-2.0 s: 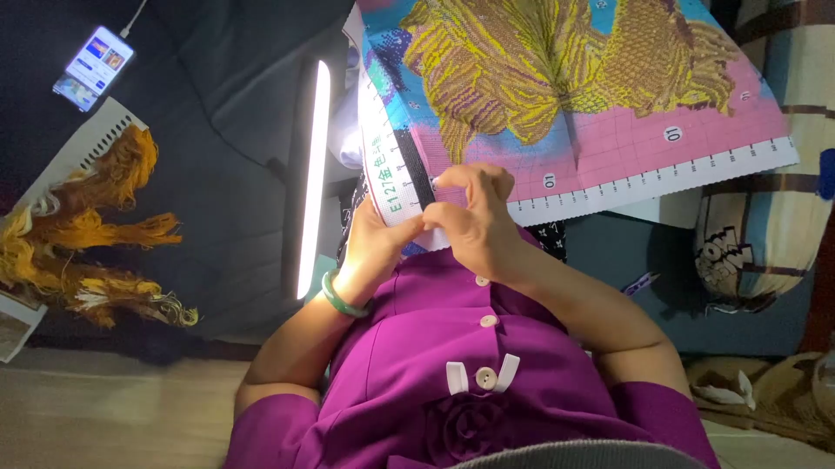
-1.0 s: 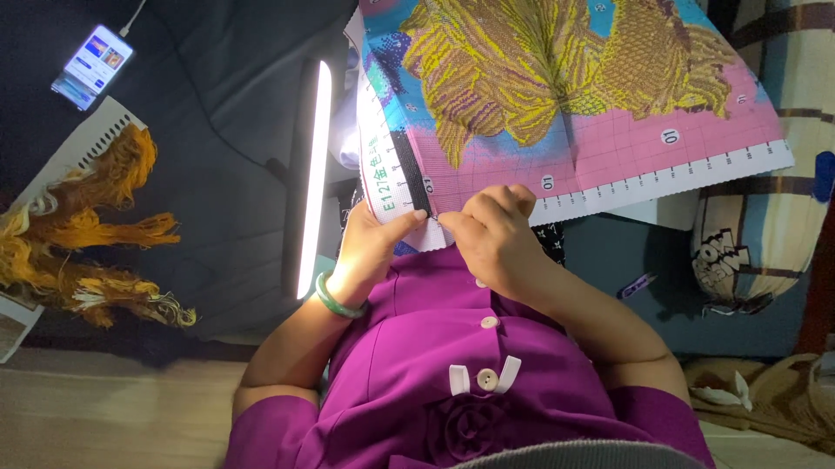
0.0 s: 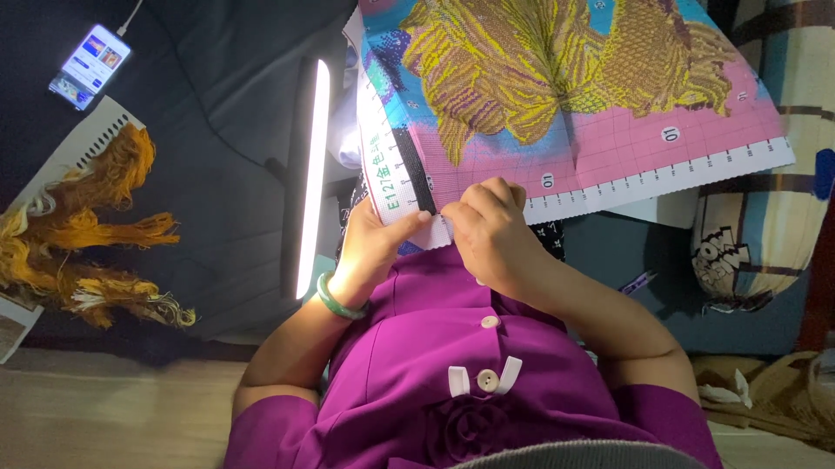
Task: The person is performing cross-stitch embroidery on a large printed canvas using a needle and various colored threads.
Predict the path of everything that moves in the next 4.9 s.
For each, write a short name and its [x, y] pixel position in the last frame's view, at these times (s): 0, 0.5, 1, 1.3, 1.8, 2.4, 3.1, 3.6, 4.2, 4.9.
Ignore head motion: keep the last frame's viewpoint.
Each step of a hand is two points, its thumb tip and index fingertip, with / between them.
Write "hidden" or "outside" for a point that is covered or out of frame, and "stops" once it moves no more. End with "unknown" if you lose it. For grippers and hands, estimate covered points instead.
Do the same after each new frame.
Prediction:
right hand: [459, 215]/[448, 217] [441, 213]/[445, 212] [440, 211]/[443, 211] [444, 209]/[443, 210] [454, 210]/[447, 197] [451, 207]/[437, 213] [450, 199]/[440, 217] [464, 196]/[429, 211] [442, 205]/[441, 223] [409, 199]/[431, 205]

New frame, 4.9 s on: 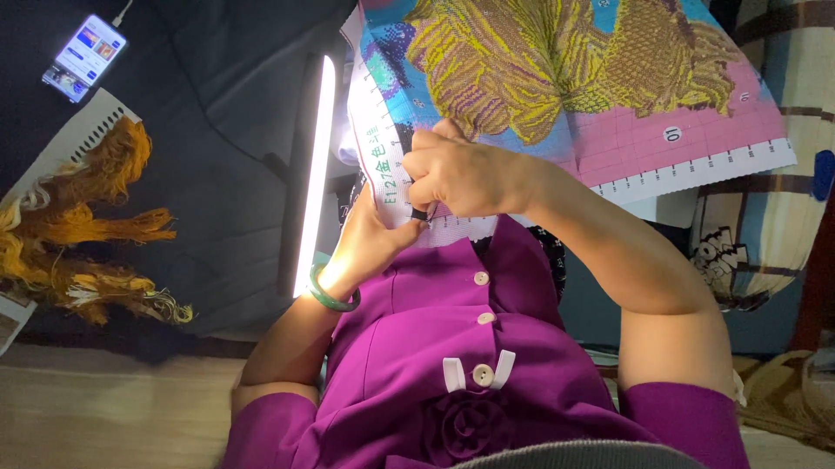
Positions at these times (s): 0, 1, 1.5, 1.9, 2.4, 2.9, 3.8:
printed cross-stitch canvas: [548, 72] [554, 69] [555, 70] [557, 70] [556, 71] [560, 68] [628, 79]
needle with dark thread: [428, 215] [437, 218] [444, 221] [436, 225] [436, 226] [436, 221] [561, 173]
left hand: [435, 218]/[404, 182] [428, 218]/[400, 185] [444, 221]/[416, 193] [437, 224]/[413, 195] [435, 223]/[410, 195] [438, 213]/[415, 191] [529, 214]/[515, 149]
right hand: [411, 197]/[434, 203] [444, 215]/[443, 208] [457, 213]/[452, 211] [448, 221]/[442, 220] [448, 223]/[443, 222] [446, 221]/[441, 213] [576, 196]/[577, 193]

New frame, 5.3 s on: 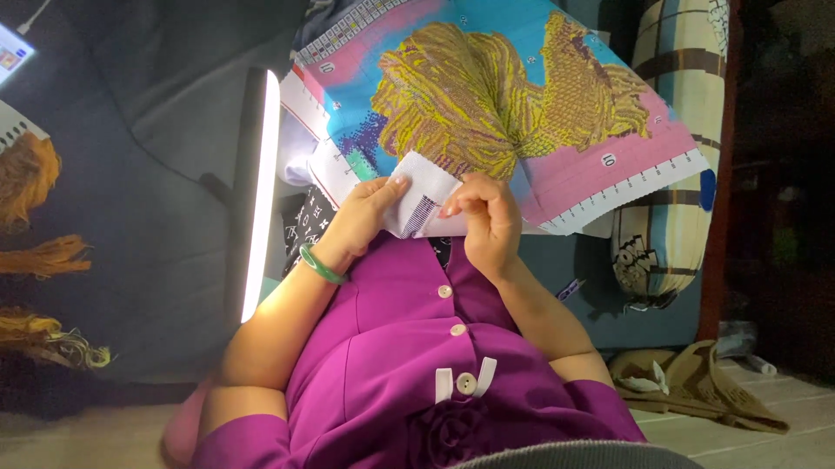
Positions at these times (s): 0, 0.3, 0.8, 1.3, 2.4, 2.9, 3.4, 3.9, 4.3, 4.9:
left hand: [418, 180]/[428, 197] [418, 181]/[428, 194] [418, 185]/[429, 185] [419, 193]/[424, 202] [437, 200]/[433, 183] [437, 201]/[434, 179] [435, 202]/[432, 181] [440, 203]/[437, 180] stops
right hand: [465, 195]/[458, 200] [468, 202]/[461, 212] [460, 210]/[454, 210] [459, 213]/[451, 222] [474, 197]/[451, 218] [484, 197]/[449, 215] [473, 199]/[453, 224] [470, 195]/[446, 220] [469, 197]/[444, 222] [457, 198]/[443, 222]

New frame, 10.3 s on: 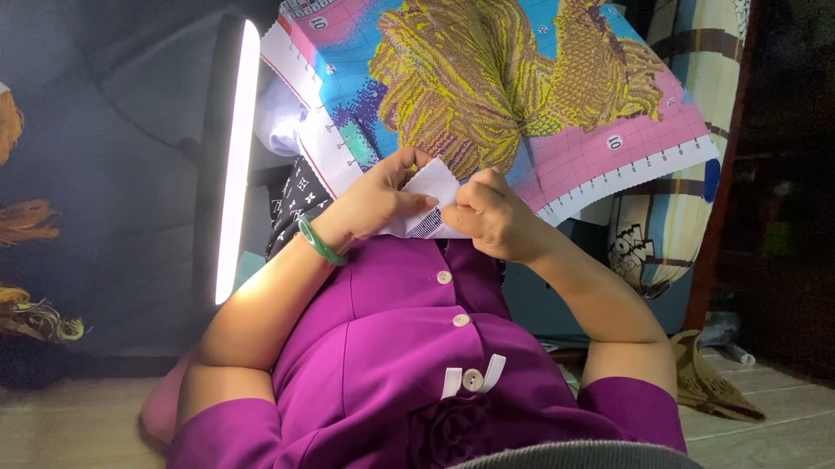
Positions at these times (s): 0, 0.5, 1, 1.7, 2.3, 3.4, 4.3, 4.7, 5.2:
printed cross-stitch canvas: [498, 89] [499, 89] [498, 89] [499, 88] [501, 88] [507, 90] [504, 93] [521, 95] [518, 102]
needle with dark thread: hidden hidden hidden [443, 218] hidden hidden [436, 192] [449, 196] [429, 190]
left hand: [435, 200]/[436, 173] [436, 203]/[436, 173] [434, 206]/[436, 174] [437, 203]/[439, 173] [434, 201]/[433, 167] [416, 171]/[406, 145] [407, 171]/[394, 145] [431, 223]/[443, 194] [376, 156]/[372, 163]
right hand: [458, 200]/[445, 216] [460, 201]/[446, 222] [456, 206]/[447, 220] [447, 214]/[445, 212] [444, 215]/[439, 222] [399, 243]/[388, 252] [458, 196]/[447, 197] [468, 198]/[451, 201] [664, 208]/[668, 198]

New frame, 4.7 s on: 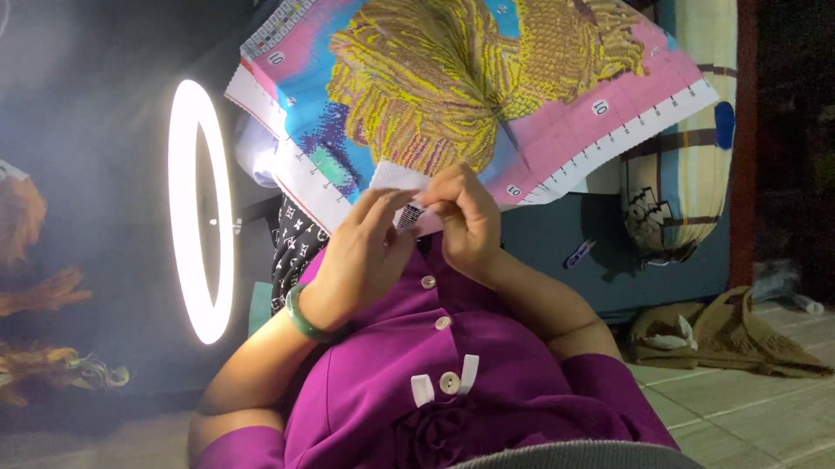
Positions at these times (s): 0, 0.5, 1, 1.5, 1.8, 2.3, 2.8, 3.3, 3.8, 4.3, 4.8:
printed cross-stitch canvas: [470, 85] [479, 89] [496, 75] [465, 77] [462, 83] stops
purple thread snips: [578, 254] [578, 254] [572, 231] [566, 209] [433, 204] [417, 202] [416, 192] [418, 187] [414, 183] [412, 186] hidden
needle with dark thread: [417, 199] [401, 196] [387, 192] [374, 189] [364, 185] [378, 187] [385, 173] [387, 167] [388, 163] [386, 161] hidden
left hand: [408, 228]/[413, 197] [350, 171]/[347, 179] [347, 173]/[348, 175] [350, 170]/[356, 171] [342, 165]/[347, 167] [369, 166]/[376, 169] [382, 149]/[387, 158] [380, 141]/[388, 148] [381, 133]/[388, 141] [382, 133]/[387, 142] [359, 204]/[366, 203]
right hand: [431, 199]/[419, 204] [661, 166]/[665, 155] [576, 242]/[583, 250] [558, 215]/[562, 198] [422, 213]/[430, 194] [405, 208]/[415, 192] [404, 195]/[414, 183] [401, 190]/[412, 182] [401, 186]/[408, 178] [401, 189]/[406, 182] [508, 233]/[506, 226]

